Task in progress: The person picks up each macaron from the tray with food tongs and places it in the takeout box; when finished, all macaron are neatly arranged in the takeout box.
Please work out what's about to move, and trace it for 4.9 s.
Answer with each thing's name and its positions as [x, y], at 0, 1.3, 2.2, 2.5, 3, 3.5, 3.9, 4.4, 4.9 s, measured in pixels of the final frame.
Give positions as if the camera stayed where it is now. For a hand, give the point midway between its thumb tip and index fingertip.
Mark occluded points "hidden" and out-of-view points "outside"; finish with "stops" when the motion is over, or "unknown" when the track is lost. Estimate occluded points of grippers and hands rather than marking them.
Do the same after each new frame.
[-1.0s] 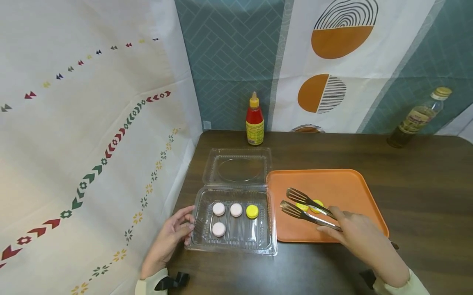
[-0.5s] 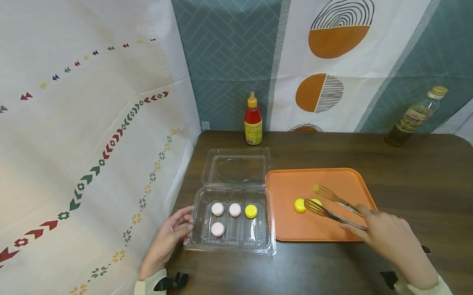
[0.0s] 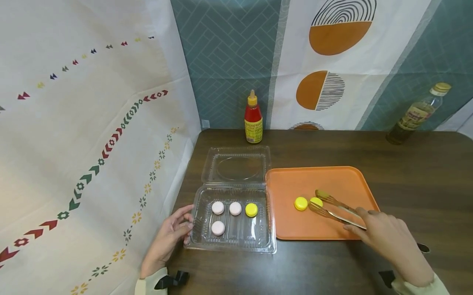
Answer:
metal food tongs: [349, 215] [333, 206] [292, 212] [278, 216] [261, 222] [260, 224] [262, 223] [269, 221] [291, 217]
yellow macaron: [316, 204] [300, 191] [258, 207] [246, 213] [233, 226] stops
right hand: [349, 224] [334, 213] [292, 219] [281, 222] [265, 230] [261, 232] [263, 231] [271, 227] [292, 223]

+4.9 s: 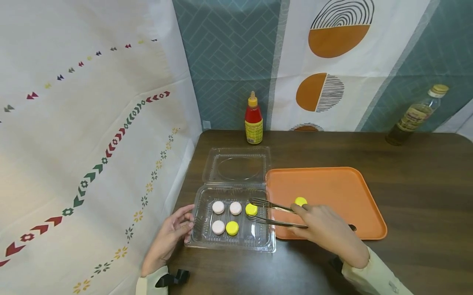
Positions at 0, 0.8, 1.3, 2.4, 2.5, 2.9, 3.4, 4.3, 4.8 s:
metal food tongs: [290, 216] [323, 212] [333, 214] [327, 209] [324, 209] [314, 208] [292, 212] [275, 218] [274, 218]
yellow macaron: [301, 202] [301, 202] [301, 202] [293, 198] [290, 197] [276, 197] [256, 208] [247, 223] [250, 226]
right hand: [291, 223] [320, 216] [330, 219] [322, 214] [319, 213] [308, 213] [289, 218] [279, 226] [276, 227]

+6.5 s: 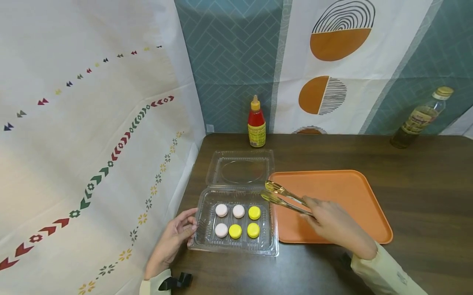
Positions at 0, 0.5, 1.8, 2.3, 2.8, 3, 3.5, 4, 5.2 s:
metal food tongs: [303, 206] [322, 198] [401, 199] [405, 201] [404, 205] [404, 206] [410, 210] stops
right hand: [302, 213] [322, 204] [403, 207] [410, 214] [407, 216] [406, 217] [408, 204] [367, 180] [277, 178]

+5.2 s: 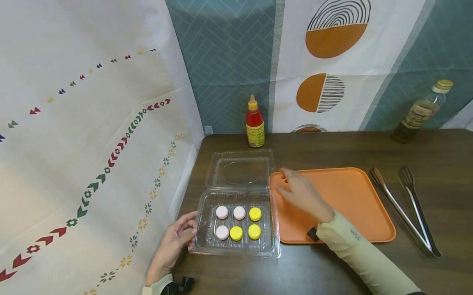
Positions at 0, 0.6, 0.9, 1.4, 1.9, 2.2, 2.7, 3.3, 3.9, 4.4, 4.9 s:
clear plastic hinged takeout box: [238, 204] [238, 204] [238, 204] [238, 199] [237, 199] [236, 196] [236, 196] [234, 208] [234, 217] stops
left hand: [196, 223] [196, 223] [195, 223] [195, 223] [195, 222] [195, 222] [196, 223] [195, 222] [193, 222] [185, 226] [188, 234]
right hand: [276, 178] [270, 180] [270, 181] [270, 181] [272, 179] [269, 180] [271, 180] [272, 189] [274, 214] [272, 229] [272, 237]

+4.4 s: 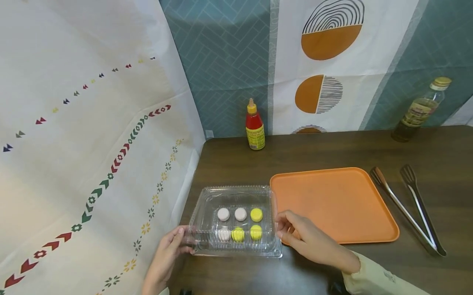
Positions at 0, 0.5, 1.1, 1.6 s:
left hand: [187, 229] [191, 237] [194, 238] unknown
right hand: [273, 230] [273, 239] [278, 253] unknown

